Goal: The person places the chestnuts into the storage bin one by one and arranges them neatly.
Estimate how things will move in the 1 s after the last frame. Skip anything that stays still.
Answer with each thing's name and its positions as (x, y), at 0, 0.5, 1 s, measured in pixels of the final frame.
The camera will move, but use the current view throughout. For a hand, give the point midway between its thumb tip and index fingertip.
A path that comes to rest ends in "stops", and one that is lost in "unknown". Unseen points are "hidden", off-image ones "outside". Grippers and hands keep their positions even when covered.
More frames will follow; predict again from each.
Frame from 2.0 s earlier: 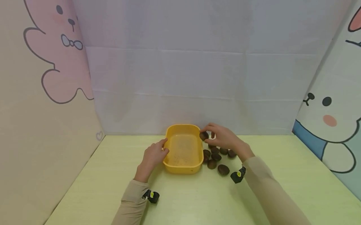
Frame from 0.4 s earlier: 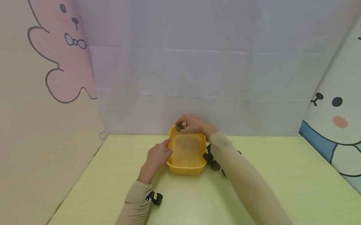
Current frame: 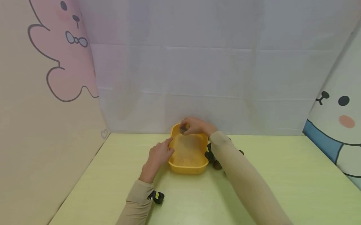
brown chestnut: (183, 130) (181, 133) (183, 138)

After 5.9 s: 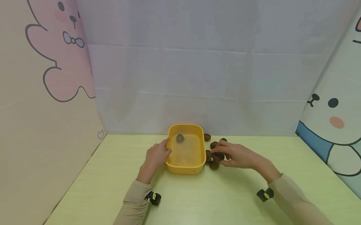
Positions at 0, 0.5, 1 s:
brown chestnut: (218, 157) (211, 150) (206, 145)
right hand: (215, 158) (208, 151) (204, 146)

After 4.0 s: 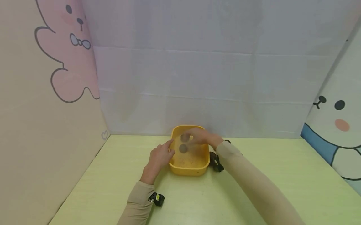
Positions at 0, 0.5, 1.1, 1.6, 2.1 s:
right hand: (183, 143) (191, 140) (201, 141) (207, 146) (213, 151)

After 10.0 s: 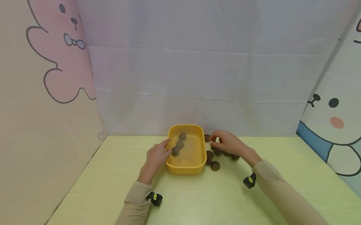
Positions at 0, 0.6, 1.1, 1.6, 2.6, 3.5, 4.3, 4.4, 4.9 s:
brown chestnut: (218, 152) (218, 152) (218, 152) (218, 151) (210, 140) (189, 141) (182, 145) (180, 147) (177, 155)
right hand: (209, 143) (214, 147) (216, 151) (216, 153) (208, 142) (188, 141) (177, 151) (176, 153) (176, 157)

